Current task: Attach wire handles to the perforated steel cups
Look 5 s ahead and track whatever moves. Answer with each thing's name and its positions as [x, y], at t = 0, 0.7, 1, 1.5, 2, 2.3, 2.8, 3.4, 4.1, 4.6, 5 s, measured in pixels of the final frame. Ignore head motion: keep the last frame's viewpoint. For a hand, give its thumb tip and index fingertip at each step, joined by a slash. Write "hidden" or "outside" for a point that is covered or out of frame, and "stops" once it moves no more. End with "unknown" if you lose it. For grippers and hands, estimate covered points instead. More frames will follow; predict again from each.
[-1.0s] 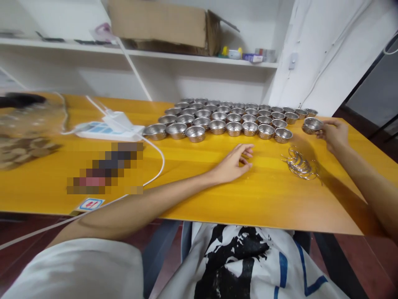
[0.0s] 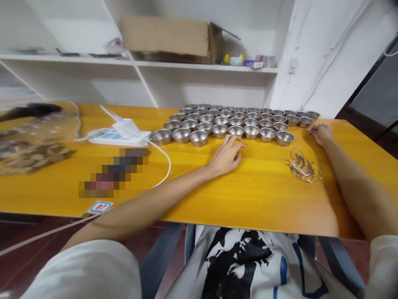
perforated steel cup: [199, 138] [237, 161] [247, 161] [253, 164] [265, 181] [265, 182] [265, 182] [263, 180] stops
curved wire handle: hidden hidden hidden [302, 143] [289, 157] [277, 171] [273, 172] [274, 175] [275, 175] [280, 177] [276, 172]
left hand: [239, 154]/[246, 149] [242, 164]/[248, 158] [254, 173]/[253, 147] [253, 176]/[253, 149] [258, 196]/[265, 165] [259, 194]/[265, 169] [262, 194]/[265, 170] [263, 196]/[264, 171] [265, 196]/[272, 167] [263, 194]/[271, 168] [261, 193]/[272, 169]
right hand: [309, 120]/[310, 122] [289, 163]/[287, 154] [302, 152]/[302, 148] [306, 147]/[305, 148] [286, 153]/[286, 153] [272, 174]/[271, 175] [270, 174]/[267, 176] [274, 178]/[270, 179] [274, 176]/[271, 176] [282, 174]/[278, 177] [276, 173]/[271, 172]

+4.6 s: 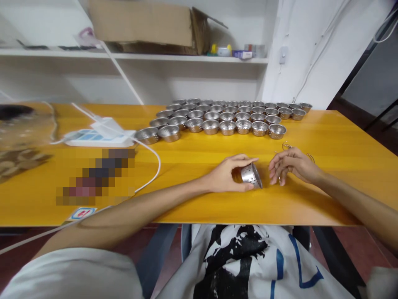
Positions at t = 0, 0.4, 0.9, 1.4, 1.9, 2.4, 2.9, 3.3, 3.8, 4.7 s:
curved wire handle: [272, 170] [268, 166] [269, 159] [261, 172] [262, 171] [259, 172] hidden hidden hidden [261, 174]
left hand: [255, 189]/[263, 162] [253, 188]/[263, 163] [253, 188]/[263, 163] [252, 189]/[262, 165] [253, 188]/[263, 165] [253, 186]/[261, 170] [254, 186]/[261, 171] [255, 189]/[264, 168] stops
right hand: [273, 168]/[270, 171] [268, 167]/[263, 166] [273, 155]/[272, 160] [264, 171]/[264, 171] [265, 170]/[263, 173] [262, 172]/[255, 177] [263, 175]/[266, 184] [259, 178]/[274, 187] [258, 178]/[273, 187] [261, 171]/[258, 177]

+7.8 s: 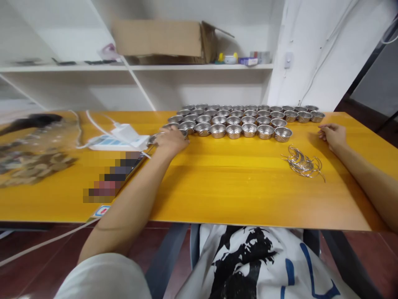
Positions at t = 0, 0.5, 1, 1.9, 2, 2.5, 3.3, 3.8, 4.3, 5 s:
perforated steel cup: [157, 140] [195, 147] [249, 157] [260, 178] [260, 179] [256, 182] [257, 181] [253, 169] [250, 172] [252, 174]
curved wire handle: hidden hidden hidden hidden hidden hidden [292, 149] [285, 148] [271, 175] [270, 177]
left hand: [195, 142]/[172, 128] [184, 140]/[180, 124] [244, 166]/[257, 158] [254, 193]/[260, 168] [253, 193]/[261, 167] [244, 198]/[260, 164] [247, 200]/[263, 172] [255, 185]/[257, 161] [250, 185]/[251, 165] [254, 192]/[253, 166]
right hand: [321, 128]/[320, 128] [316, 141]/[313, 141] [290, 157]/[287, 157] [286, 156]/[287, 157] [286, 155]/[286, 157] [285, 154]/[286, 157] [294, 142]/[293, 142] [282, 139]/[286, 143] [262, 172]/[262, 172] [261, 175]/[265, 177]

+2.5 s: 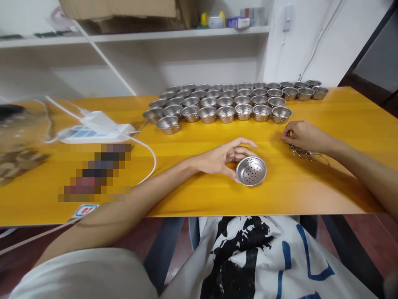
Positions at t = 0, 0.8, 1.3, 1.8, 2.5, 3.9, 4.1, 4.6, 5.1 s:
perforated steel cup: [251, 171] [252, 170] [248, 156] [244, 160] [247, 162] [249, 163] stops
curved wire handle: hidden [291, 131] [285, 129] [269, 161] [268, 163] [269, 163] [268, 161] stops
left hand: [239, 187]/[256, 150] [242, 190]/[260, 158] [252, 173]/[252, 147] [246, 173]/[247, 151] [250, 180]/[248, 152] [254, 178]/[253, 165] [253, 183]/[257, 160] [253, 182]/[257, 153] [254, 177]/[253, 154]
right hand: [284, 137]/[285, 140] [294, 123]/[293, 123] [281, 119]/[286, 124] [259, 159]/[258, 158] [257, 162]/[262, 163] [254, 157]/[263, 160] [254, 157]/[263, 160] [254, 154]/[261, 152] [259, 152]/[258, 151]

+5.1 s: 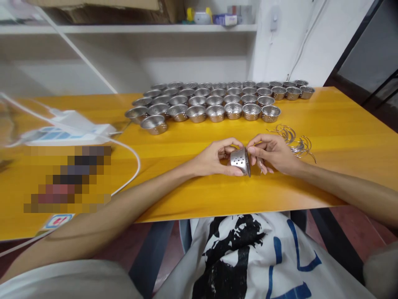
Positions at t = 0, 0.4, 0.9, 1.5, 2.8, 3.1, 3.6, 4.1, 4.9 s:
perforated steel cup: [240, 161] [237, 159] [237, 163] [236, 162] [236, 163] [236, 161] [246, 163] [252, 162] [248, 158]
curved wire handle: [256, 158] [249, 162] [248, 163] [248, 162] [248, 164] [247, 162] [251, 161] hidden hidden
left hand: [243, 177]/[242, 153] [237, 169]/[240, 151] [238, 168]/[242, 155] [239, 164]/[241, 155] [240, 164]/[242, 157] [238, 162]/[241, 155] [242, 176]/[253, 154] [248, 176]/[255, 154] [244, 165]/[251, 143]
right hand: [247, 151]/[247, 151] [248, 167]/[250, 160] [248, 173]/[253, 175] [246, 172]/[253, 176] [247, 173]/[253, 177] [248, 168]/[253, 171] [242, 160]/[251, 146] [246, 160]/[254, 150] [246, 155]/[254, 144]

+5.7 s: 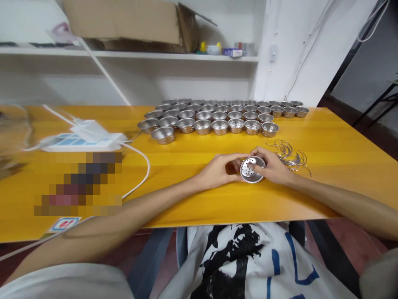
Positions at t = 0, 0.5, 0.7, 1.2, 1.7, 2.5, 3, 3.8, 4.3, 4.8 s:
perforated steel cup: [252, 169] [252, 169] [254, 170] [248, 151] [319, 120] [303, 118] [303, 118] [303, 118] hidden hidden
left hand: [248, 180]/[252, 158] [249, 181]/[252, 157] [250, 182]/[253, 158] [244, 164]/[246, 159] [241, 163]/[245, 151] [215, 141]/[221, 136] [205, 130]/[190, 120] [189, 136]/[190, 125] [204, 130]/[206, 124] [269, 121]/[270, 122]
right hand: [251, 168]/[252, 160] [247, 166]/[251, 160] [244, 165]/[251, 162] [249, 160]/[249, 149] [313, 117]/[314, 123] [313, 123]/[310, 124] [282, 130]/[283, 119] [276, 141]/[273, 128] [279, 120]/[277, 113] [263, 97]/[265, 100]

